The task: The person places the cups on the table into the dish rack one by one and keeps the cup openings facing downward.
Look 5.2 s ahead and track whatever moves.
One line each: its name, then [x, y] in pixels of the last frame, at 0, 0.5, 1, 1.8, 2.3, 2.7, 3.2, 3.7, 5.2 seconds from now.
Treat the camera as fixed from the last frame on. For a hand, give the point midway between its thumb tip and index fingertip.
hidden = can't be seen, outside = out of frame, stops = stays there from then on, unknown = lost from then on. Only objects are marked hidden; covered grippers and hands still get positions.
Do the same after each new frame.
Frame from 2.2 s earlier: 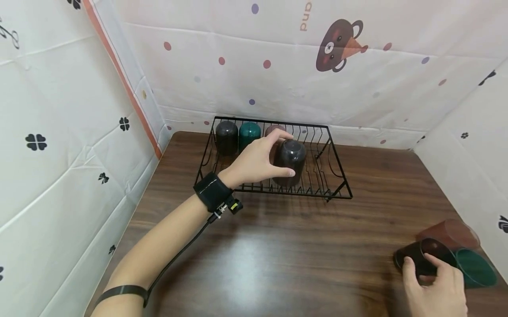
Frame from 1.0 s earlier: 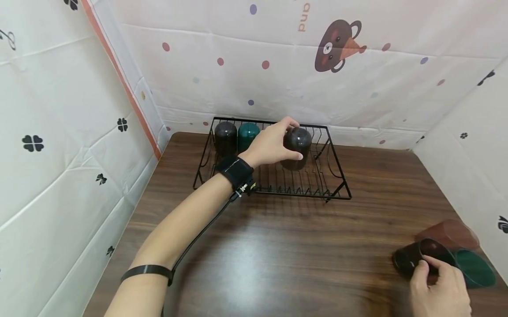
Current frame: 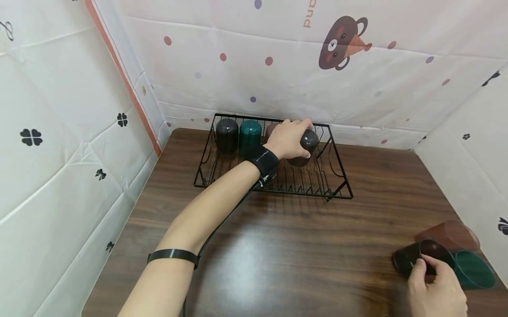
dark gray translucent cup: [421, 256] [420, 257] [420, 257] [420, 257] [414, 253] [404, 246] [387, 238] [370, 234] [314, 225]
left hand: [314, 141] [315, 137] [312, 134] [312, 128] [313, 144] [324, 156] [341, 190] [337, 214] [301, 231]
right hand: [433, 263] [430, 261] [430, 261] [430, 262] [422, 258] [410, 252] [394, 244] [376, 241] [318, 235]

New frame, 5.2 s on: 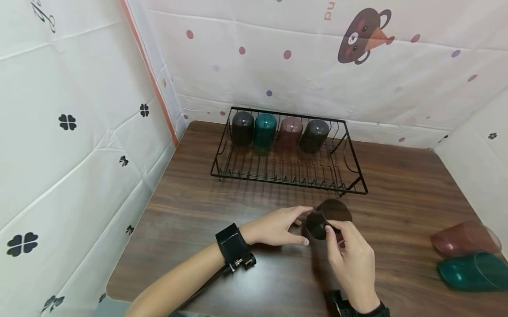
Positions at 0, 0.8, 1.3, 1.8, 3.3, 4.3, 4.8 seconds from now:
dark gray translucent cup: [327, 218] [305, 219] [297, 222] [292, 223] [291, 222] [292, 226] [287, 225]
left hand: [314, 225] [301, 229] [292, 232] [282, 229] [298, 222] [300, 226] [295, 223]
right hand: [332, 229] [308, 230] [304, 234] [311, 228] [294, 235] [292, 238] [289, 238]

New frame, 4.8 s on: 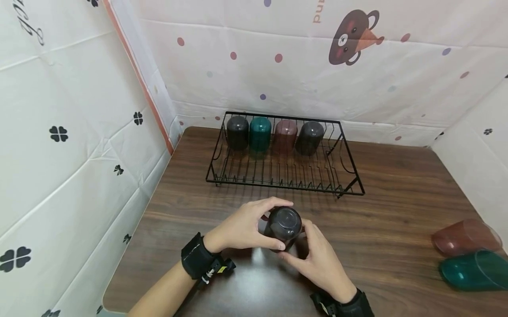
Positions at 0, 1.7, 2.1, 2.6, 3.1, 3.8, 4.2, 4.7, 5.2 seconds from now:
dark gray translucent cup: [283, 228] [250, 166] [237, 148] [233, 147] [231, 150] [230, 155] [231, 160] stops
left hand: [291, 226] [251, 159] [239, 140] [235, 139] [233, 142] [232, 148] stops
right hand: [286, 241] [420, 249] unknown

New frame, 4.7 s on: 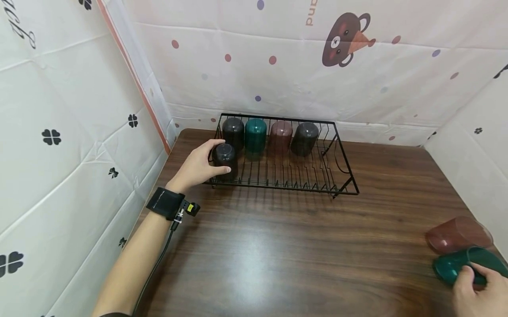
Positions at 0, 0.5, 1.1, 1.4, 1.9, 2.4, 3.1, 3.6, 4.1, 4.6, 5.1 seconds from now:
teal translucent cup: [468, 266] [469, 266] [460, 264] [449, 258] [426, 250] [392, 238] [341, 224] [320, 220] [304, 223] [288, 229] [286, 236]
left hand: [228, 155] [226, 153] [227, 151] [228, 150] [242, 160] [264, 187] [287, 216] [299, 225] [300, 231] [292, 240] [286, 242]
right hand: [489, 273] [490, 274] [482, 271] [470, 266] [443, 255] [401, 244] [345, 233] [325, 231] [308, 236] [293, 245] [285, 234]

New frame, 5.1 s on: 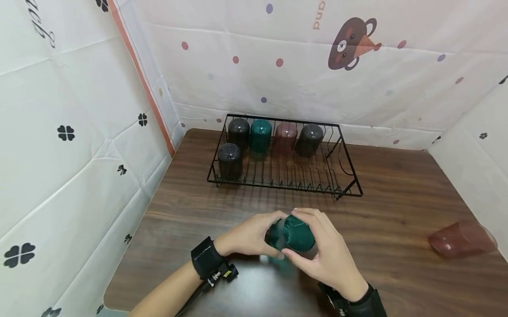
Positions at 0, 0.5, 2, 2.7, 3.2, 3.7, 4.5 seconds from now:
teal translucent cup: [291, 235] [283, 229] [281, 225] [284, 226] [284, 223] [283, 199] [269, 158]
left hand: [290, 242] [278, 231] [286, 222] [294, 226] [295, 222] [292, 197] [276, 148]
right hand: [290, 233] [294, 232] [286, 235] [285, 235] [288, 234] [296, 229] [323, 236]

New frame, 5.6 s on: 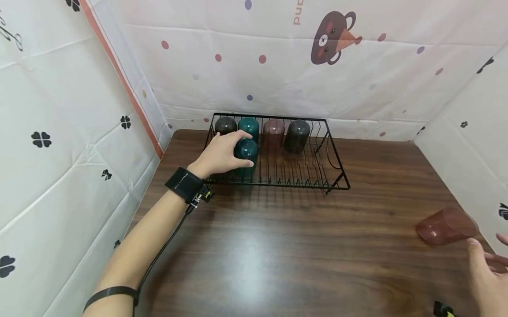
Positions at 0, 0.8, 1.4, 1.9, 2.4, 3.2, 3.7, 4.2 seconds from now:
pink translucent cup: [447, 226] [447, 226] [444, 225] [442, 224] [429, 227] [380, 228] [335, 228] [317, 232]
left hand: [253, 149] [252, 154] [257, 156] [268, 171] [299, 209] [329, 229] [324, 230] [325, 241]

